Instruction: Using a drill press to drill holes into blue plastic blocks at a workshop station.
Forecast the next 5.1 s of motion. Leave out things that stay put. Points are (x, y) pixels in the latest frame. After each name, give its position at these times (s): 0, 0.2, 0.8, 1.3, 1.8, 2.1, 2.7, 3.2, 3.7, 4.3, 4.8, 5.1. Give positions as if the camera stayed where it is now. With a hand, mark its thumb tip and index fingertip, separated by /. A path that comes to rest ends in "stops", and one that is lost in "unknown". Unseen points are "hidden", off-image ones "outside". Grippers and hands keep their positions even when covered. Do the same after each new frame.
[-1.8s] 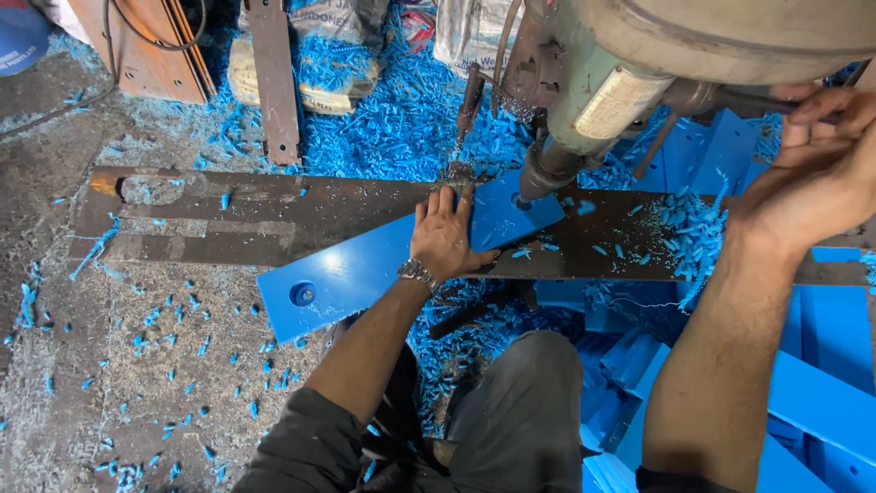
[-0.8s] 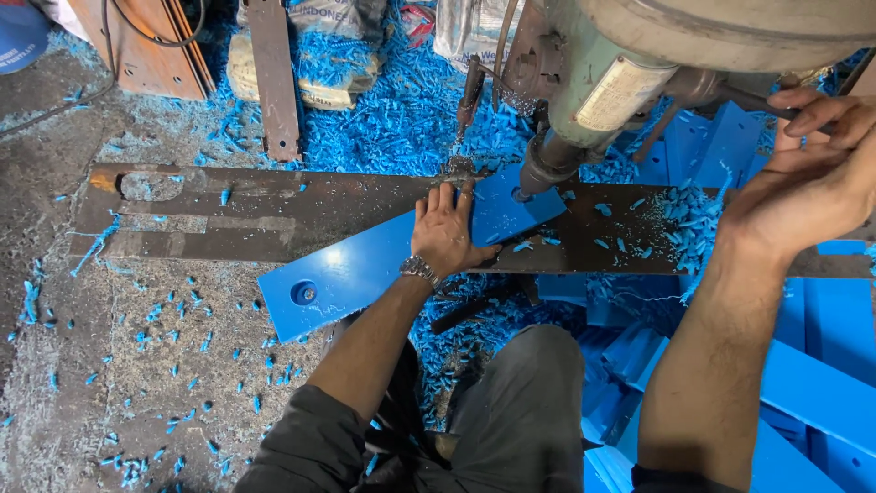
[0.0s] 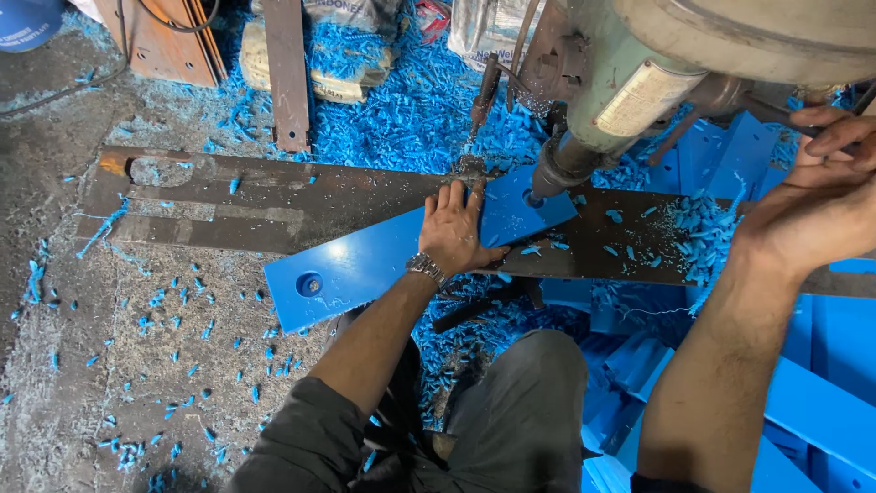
blue plastic block: (419, 248) (418, 247) (417, 165) (424, 145) (424, 145) (424, 145) (424, 167) (429, 232) (442, 261) stops
drill press feed handle: (732, 96) (728, 89) (737, 86) (729, 87) (721, 89) (723, 86) (727, 97) (725, 83) (715, 91) (718, 78) (713, 89) (720, 91)
left hand: (503, 248)/(476, 177) (504, 248)/(473, 178) (492, 233)/(495, 151) (432, 292)/(416, 263) (588, 35)/outside (568, 28)/outside (486, 189)/(461, 135) (497, 213)/(462, 175) (509, 252)/(473, 181) (581, 182)/(571, 146) (577, 180)/(552, 144) (523, 253)/(509, 173)
right hand: outside/(850, 157) outside/(842, 147) outside/(849, 171) outside/(842, 186) outside/(831, 149) outside/(836, 145) outside outside outside/(869, 57) outside outside/(866, 69) outside/(872, 62)

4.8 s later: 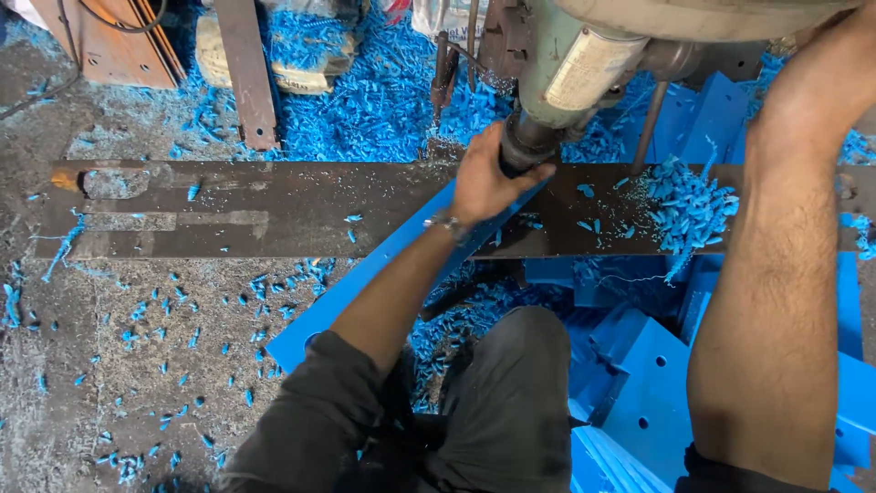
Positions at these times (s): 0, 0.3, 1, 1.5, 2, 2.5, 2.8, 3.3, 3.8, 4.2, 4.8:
blue plastic block: (415, 257) (418, 259) (414, 261) (405, 249) (429, 240) (406, 244) (398, 247) (400, 249) stops
drill press feed handle: (673, 60) (678, 63) (677, 48) (676, 38) (676, 52) (683, 60) (679, 54) (685, 44) stops
left hand: (541, 166)/(514, 130) (495, 244)/(474, 163) (495, 241)/(474, 160) (491, 209)/(468, 144) outside (466, 228)/(429, 168) (495, 223)/(450, 168) stops

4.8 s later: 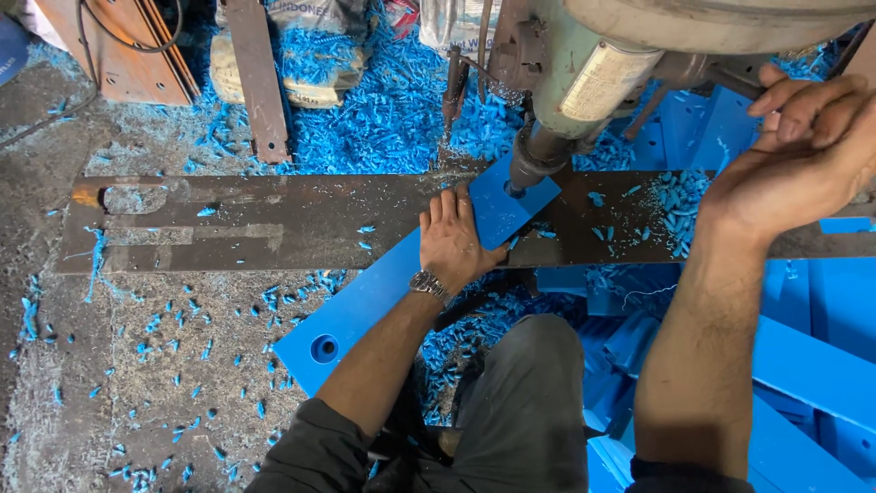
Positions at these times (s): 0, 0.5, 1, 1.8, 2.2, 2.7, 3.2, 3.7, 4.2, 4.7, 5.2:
blue plastic block: (416, 274) (416, 275) (416, 273) (416, 274) (414, 272) (415, 272) (415, 275) (413, 276) (390, 299) (200, 480) outside
drill press feed handle: (698, 71) (696, 74) (698, 71) (699, 75) (702, 77) (705, 77) (699, 79) (691, 85) (745, 63) stops
left hand: (506, 243)/(459, 186) (506, 243)/(460, 187) (505, 244)/(458, 188) (505, 239)/(459, 187) (503, 244)/(458, 187) (504, 246)/(459, 185) (504, 242)/(459, 186) (505, 250)/(459, 187) (481, 280)/(453, 206) (320, 443)/(207, 383) outside
right hand: outside/(820, 137) (875, 111)/(817, 147) (870, 116)/(809, 144) (853, 136)/(802, 163) (847, 140)/(801, 168) (836, 148)/(796, 173) (835, 159)/(792, 182) (711, 54)/(695, 53) (662, 248)/(634, 268) (433, 331)/(430, 332) (346, 419)/(359, 398)

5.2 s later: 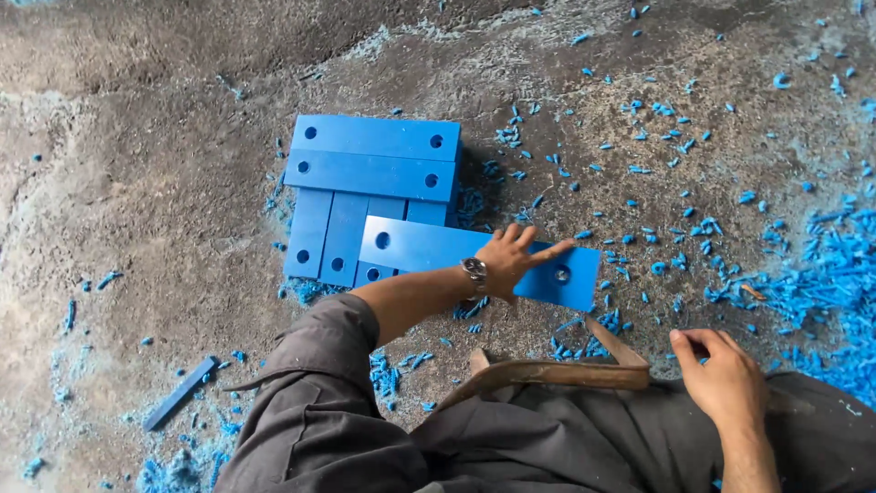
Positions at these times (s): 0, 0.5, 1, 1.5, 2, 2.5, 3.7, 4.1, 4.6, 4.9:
blue plastic block: (479, 263) (368, 244) (359, 228) hidden hidden hidden hidden hidden hidden hidden
left hand: (511, 307)/(572, 240) (402, 262)/(442, 229) (427, 257)/(400, 236) (683, 353)/(688, 339) outside outside outside outside outside outside
right hand: (677, 337)/(685, 344) (634, 354)/(636, 363) (630, 348)/(642, 352) (774, 439)/(783, 437) outside outside outside outside outside outside

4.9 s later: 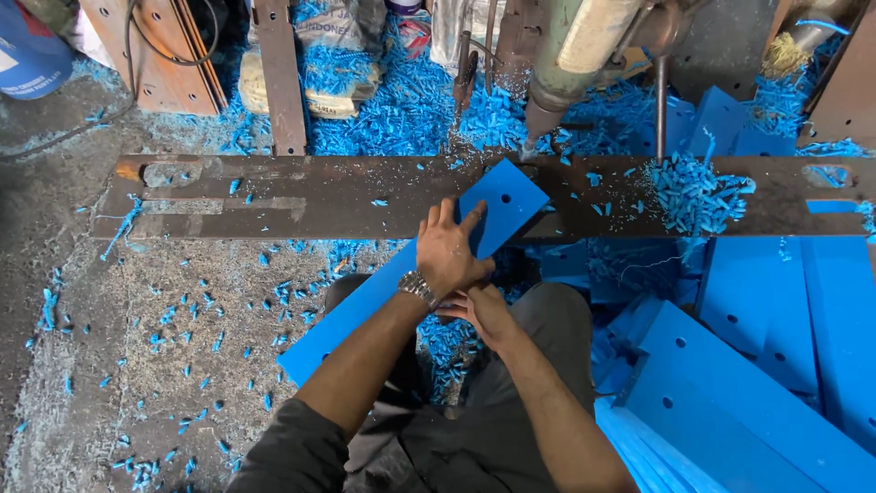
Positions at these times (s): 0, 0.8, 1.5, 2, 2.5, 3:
blue plastic block: (415, 274) (330, 302) (375, 305) (439, 254) (435, 258) (438, 261)
left hand: (491, 265)/(480, 205) (413, 271)/(394, 215) (450, 279)/(441, 215) (511, 232)/(500, 172) (512, 223)/(493, 174) (512, 223)/(489, 177)
right hand: (459, 290)/(450, 280) (472, 266)/(477, 247) (630, 235)/(656, 221) (845, 66)/(835, 62) unknown

